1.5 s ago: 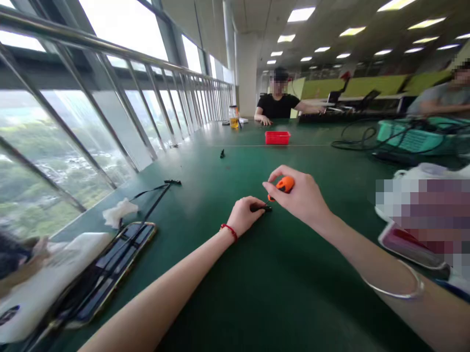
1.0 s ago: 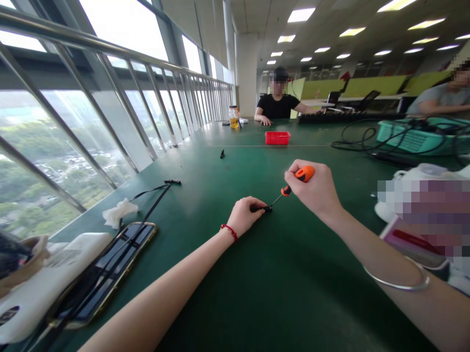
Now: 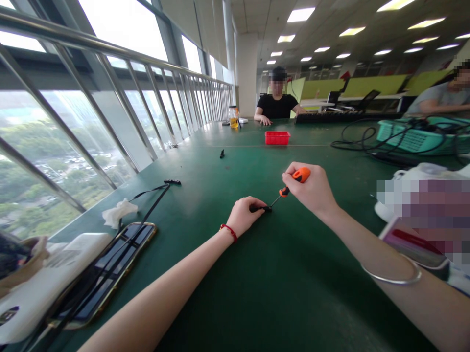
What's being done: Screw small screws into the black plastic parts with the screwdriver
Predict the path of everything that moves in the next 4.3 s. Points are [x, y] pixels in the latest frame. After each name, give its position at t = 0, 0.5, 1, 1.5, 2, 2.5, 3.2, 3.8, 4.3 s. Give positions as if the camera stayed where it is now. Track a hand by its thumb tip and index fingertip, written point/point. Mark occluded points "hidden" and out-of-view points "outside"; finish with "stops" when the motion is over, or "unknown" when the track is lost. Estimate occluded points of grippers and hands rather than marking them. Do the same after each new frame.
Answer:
orange and black screwdriver: [289, 187] [283, 185] [287, 188] [286, 188] [286, 188] [283, 184] [270, 200] stops
right hand: [284, 178]/[290, 186] [280, 182]/[285, 174] [278, 176]/[287, 175] [277, 174]/[287, 178] [279, 176]/[284, 179] [279, 183]/[280, 173] [265, 213]/[264, 206] [268, 211]/[266, 207] [269, 210]/[266, 207]

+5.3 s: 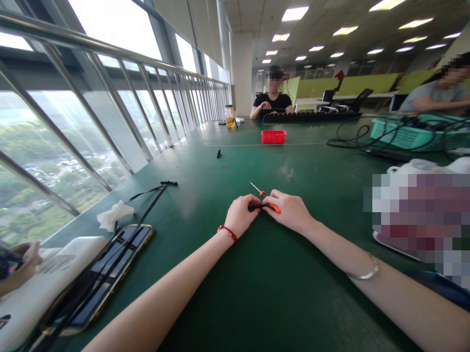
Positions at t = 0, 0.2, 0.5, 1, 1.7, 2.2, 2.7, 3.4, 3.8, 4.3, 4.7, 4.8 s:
orange and black screwdriver: [267, 199] [267, 200] [267, 200] [268, 200] [266, 199] [270, 196] [271, 197] [281, 189] [279, 191] [277, 193] stops
small black plastic part: [258, 205] [258, 206] [259, 206] [258, 207] [258, 206] [261, 203] [262, 204] [262, 210] [222, 198] [183, 204] stops
left hand: [258, 210]/[261, 206] [257, 210]/[261, 206] [259, 210]/[261, 207] [258, 211]/[261, 206] [259, 210]/[260, 205] [262, 206]/[263, 205] [263, 207]/[264, 206] [265, 213]/[266, 213] [225, 201]/[225, 200] [183, 200]/[180, 201] stops
right hand: [265, 208]/[264, 207] [265, 208]/[265, 207] [265, 208]/[264, 207] [265, 207]/[264, 207] [265, 206]/[262, 204] [268, 205]/[265, 202] [270, 206]/[266, 203] [278, 195]/[275, 195] [277, 197]/[274, 197] [276, 198]/[272, 198] stops

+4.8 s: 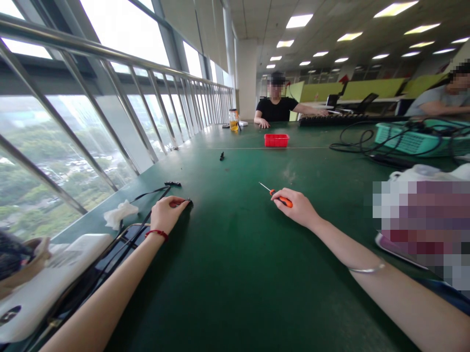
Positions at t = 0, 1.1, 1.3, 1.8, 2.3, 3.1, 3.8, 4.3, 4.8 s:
orange and black screwdriver: [278, 197] [277, 197] [277, 198] [279, 196] [278, 200] [275, 209] stops
small black plastic part: [187, 202] [186, 203] [186, 203] [187, 204] [256, 215] [263, 216] stops
left hand: [188, 203]/[185, 204] [187, 203]/[185, 204] [187, 203]/[184, 205] [187, 204]/[185, 204] [255, 218]/[259, 217] [261, 219]/[266, 215] stops
right hand: [277, 202]/[272, 203] [276, 203]/[272, 204] [276, 203]/[272, 204] [276, 206]/[273, 196] [278, 210]/[271, 204] [272, 220]/[269, 215] stops

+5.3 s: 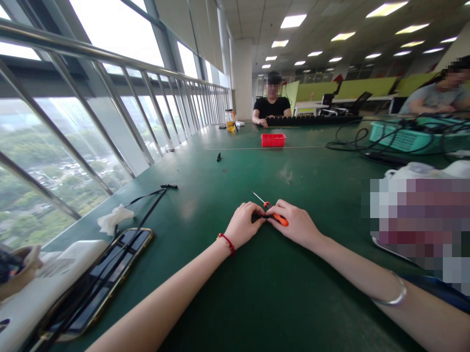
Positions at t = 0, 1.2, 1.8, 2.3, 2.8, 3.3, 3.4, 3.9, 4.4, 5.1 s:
orange and black screwdriver: [272, 211] [300, 196] [296, 199] [299, 199] [292, 196] stops
right hand: [270, 219]/[266, 217] [299, 181]/[307, 195] [294, 185]/[302, 198] [297, 184]/[305, 196] [293, 188]/[298, 180] [290, 188]/[294, 179] [289, 184]/[296, 188] [287, 190]/[293, 186] [287, 196]/[291, 181] [285, 188]/[295, 190]

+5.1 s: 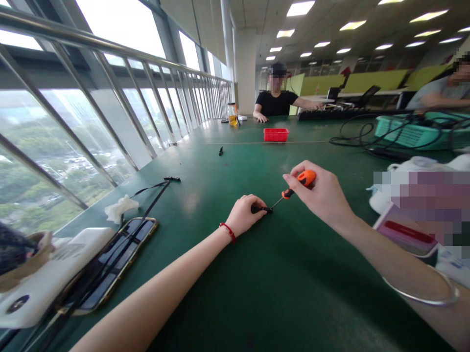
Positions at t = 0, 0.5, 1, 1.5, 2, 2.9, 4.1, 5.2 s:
right hand: [286, 179]/[295, 182] [288, 184]/[293, 173] [290, 183]/[294, 177] [287, 181]/[292, 179] [288, 182]/[297, 171] [288, 180]/[295, 181] [283, 186]/[289, 193] [282, 187]/[289, 193]

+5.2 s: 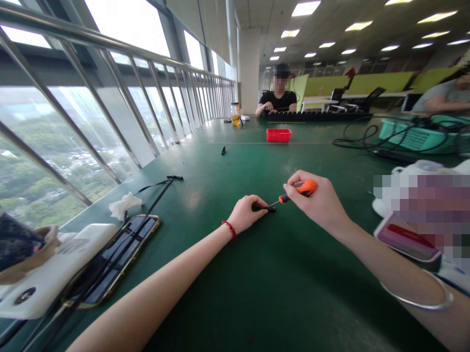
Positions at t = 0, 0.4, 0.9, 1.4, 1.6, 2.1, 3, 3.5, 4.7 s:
orange and black screwdriver: [290, 196] [282, 188] [277, 184] [280, 182] [282, 183] [277, 183] stops
right hand: [285, 188]/[292, 194] [275, 173]/[285, 176] [273, 164]/[279, 182] [276, 176]/[279, 168] [275, 163]/[285, 182] [272, 175]/[276, 169] [265, 172]/[273, 173] [270, 166]/[278, 178] [269, 177]/[276, 174]

